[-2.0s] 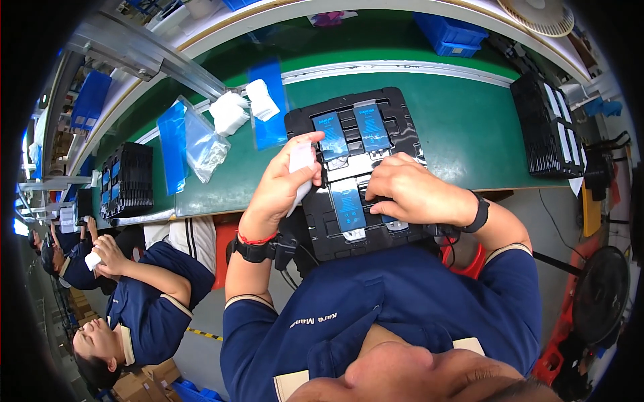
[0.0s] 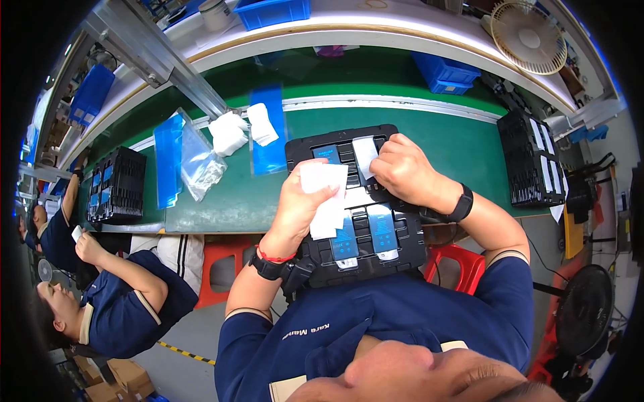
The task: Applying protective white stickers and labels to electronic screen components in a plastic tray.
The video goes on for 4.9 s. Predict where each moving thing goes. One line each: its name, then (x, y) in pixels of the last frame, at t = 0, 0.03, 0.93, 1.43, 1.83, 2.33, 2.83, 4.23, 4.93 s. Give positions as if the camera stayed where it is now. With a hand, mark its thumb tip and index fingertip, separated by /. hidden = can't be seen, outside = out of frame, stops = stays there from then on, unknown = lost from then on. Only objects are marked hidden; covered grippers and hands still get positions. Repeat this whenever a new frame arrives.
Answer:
small bunch of white sheets: (325, 194) (325, 194) (294, 203) (289, 210) (303, 205) (298, 214) (304, 222) (321, 230) (320, 231)
white protective sheet: hidden hidden (340, 127) (331, 165) (329, 171) stops
white protective sheet: hidden hidden hidden hidden hidden (381, 202) (382, 231) (388, 235) (388, 235)
left hand: (338, 189)/(326, 162) (337, 188)/(327, 163) (305, 192)/(302, 171) (297, 192)/(294, 187) (319, 192)/(311, 190) (308, 202)/(309, 183) (312, 207)/(314, 191) (327, 239)/(333, 229) (329, 242)/(331, 225)
right hand: (380, 177)/(380, 174) (379, 176)/(380, 173) (357, 131)/(360, 132) (345, 187)/(349, 186) (337, 190)/(339, 173) (408, 194)/(413, 190) (399, 256)/(397, 249) (364, 260)/(365, 255) (386, 254)/(383, 233)

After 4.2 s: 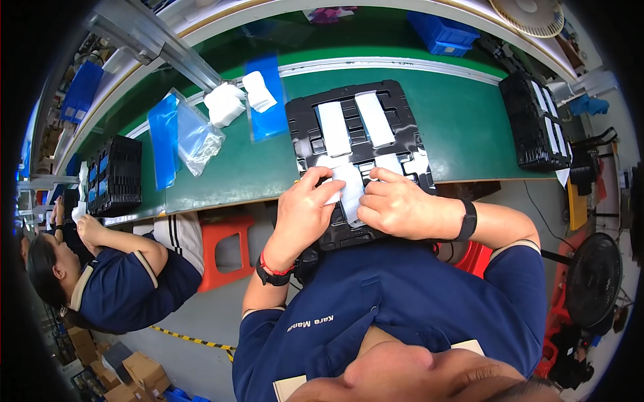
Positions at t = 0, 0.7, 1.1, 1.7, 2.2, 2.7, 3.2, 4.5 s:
black plastic tray: (359, 159) (359, 159) (359, 160) (360, 157) (360, 157) (361, 158) (370, 150) (467, 128)
small bunch of white sheets: (327, 189) (327, 190) (294, 195) (331, 163) (336, 169) (289, 201) (291, 204) (323, 180)
white protective sheet: (350, 193) (470, 139) stops
left hand: (334, 198)/(340, 187) (336, 202)/(337, 183) (309, 192)/(301, 177) (336, 170)/(337, 156) (339, 173)/(343, 157) (304, 199)/(300, 186) (307, 193)/(304, 184) (340, 175)/(339, 164)
right hand: (374, 218)/(375, 212) (397, 212)/(392, 189) (416, 179)/(423, 157) (365, 153)/(356, 123) (353, 151)/(335, 121) (422, 162)/(422, 143) (426, 148)/(425, 126) (504, 146)/(509, 139)

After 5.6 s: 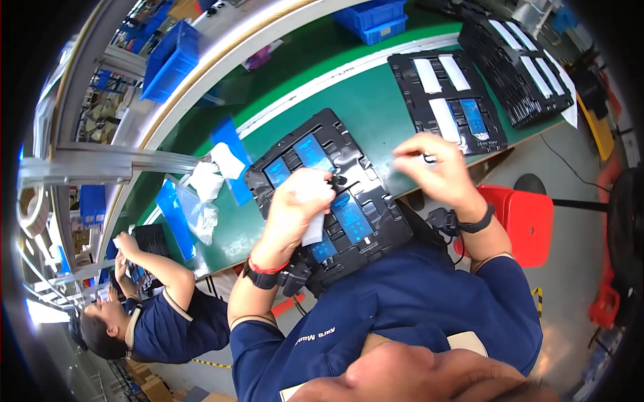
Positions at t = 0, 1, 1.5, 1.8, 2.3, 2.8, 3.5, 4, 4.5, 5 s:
small bunch of white sheets: (315, 216) (299, 194) (298, 198) (297, 199) (297, 199) (293, 200) (293, 196) (271, 176) (241, 174) (214, 173)
white protective sheet: hidden (481, 117) (483, 67) (470, 106) (471, 114) stops
white protective sheet: hidden hidden hidden hidden hidden hidden hidden (294, 181) (311, 185) (296, 181)
flat blue component: (278, 173) (278, 173) (278, 173) (278, 173) (278, 173) (278, 173) (278, 173) (283, 177) (287, 181) (242, 177)
left hand: (333, 195)/(328, 176) (309, 184)/(311, 171) (309, 189)/(310, 179) unknown
right hand: (397, 161)/(399, 154) (491, 117)/(492, 115) (494, 78)/(496, 76) (483, 125)/(484, 124) (484, 134)/(484, 131) (492, 137)/(485, 126) (299, 163)/(302, 161) (288, 161)/(294, 159) (303, 169)/(311, 163) (286, 165)/(292, 157)

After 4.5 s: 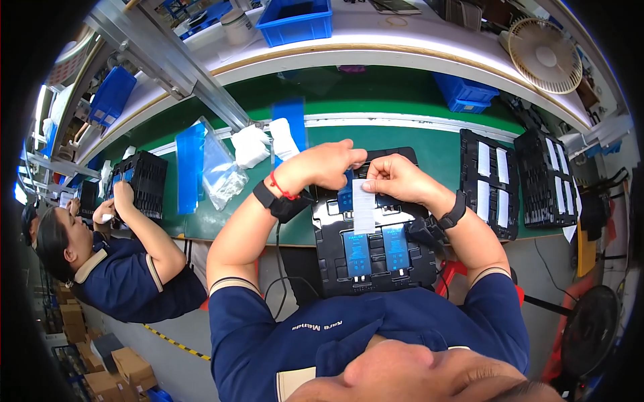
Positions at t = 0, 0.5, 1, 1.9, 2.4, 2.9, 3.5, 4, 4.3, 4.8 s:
small bunch of white sheets: (308, 164) (282, 147) (325, 166) (335, 165) (344, 170) hidden hidden hidden hidden hidden
white protective sheet: (363, 206) (351, 196) hidden hidden hidden hidden hidden hidden hidden hidden
white protective sheet: hidden hidden hidden hidden hidden (402, 180) (399, 193) (398, 197) (390, 197) hidden
flat blue component: (345, 193) (317, 168) (346, 191) (345, 190) (352, 193) stops
flat blue component: (388, 186) (388, 186) (388, 186) (388, 186) (388, 186) (388, 186) (384, 188) (377, 185) (375, 168) (387, 188)
left hand: (339, 176)/(354, 169) (300, 158)/(299, 151) (341, 177)/(341, 172) (345, 172)/(347, 166) (359, 175)/(365, 143) (331, 211)/(345, 192) (373, 180)/(384, 168) (365, 183)/(371, 169) (366, 162)/(369, 155) (386, 176)/(396, 171)
right hand: (364, 189)/(373, 187) (350, 178)/(358, 173) (348, 173)/(350, 171) (366, 177)/(366, 170) (366, 178)/(369, 171) (411, 162)/(410, 162) (404, 176)/(406, 176) (403, 182)/(407, 178) (394, 175)/(397, 171) (389, 176)/(390, 169)

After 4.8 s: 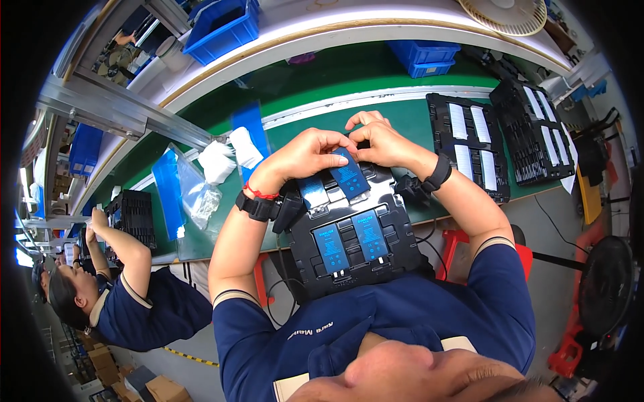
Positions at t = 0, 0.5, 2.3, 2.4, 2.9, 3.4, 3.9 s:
thick stack of white sheets: (245, 147) (245, 147) (247, 142) (247, 142) (243, 144) (267, 162) (316, 190)
left hand: (347, 163)/(357, 154) (349, 165)/(353, 150) (257, 144)/(235, 128) (257, 144)/(235, 128) (252, 142)/(230, 131) (257, 160)/(267, 136) (335, 197)/(324, 141)
right hand: (355, 160)/(354, 153) (355, 158)/(353, 147) (360, 171)/(374, 171) (360, 169)/(374, 170) (359, 169)/(373, 168) (339, 175)/(345, 170) (335, 187)/(338, 181)

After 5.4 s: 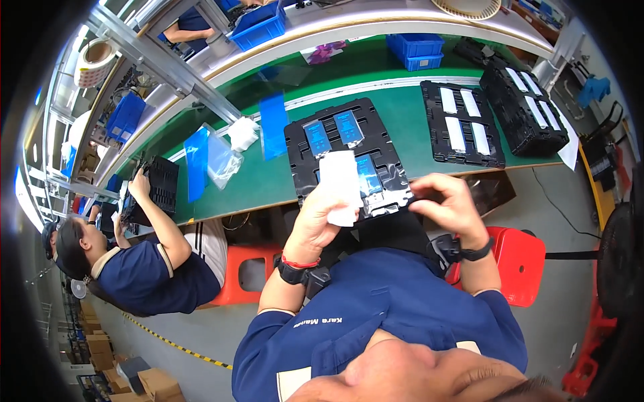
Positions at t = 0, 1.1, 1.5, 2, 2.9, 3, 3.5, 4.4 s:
thick stack of white sheets: (340, 186) (338, 182) (322, 159) (374, 173) (369, 175) (351, 163) (340, 136) (373, 157)
white protective sheet: hidden (367, 182) (399, 156) (399, 170) (397, 174) (390, 175) (377, 184) (393, 165)
flat blue component: (368, 176) (368, 176) (368, 176) (368, 176) (372, 192) (366, 175) (355, 162) (377, 183)
left hand: (344, 200)/(347, 182) (354, 189)/(355, 171) (338, 168)/(336, 151) (355, 175)/(380, 162) (359, 174)/(363, 169) (346, 164)/(355, 160) (350, 152)/(353, 137) (375, 164)/(374, 160)
right hand: (414, 208)/(414, 191) (363, 172)/(362, 165) (396, 143)/(398, 143) (400, 162)/(404, 161) (398, 167)/(403, 166) (390, 169)/(396, 168) (381, 176)/(386, 167) (389, 194)/(395, 181)

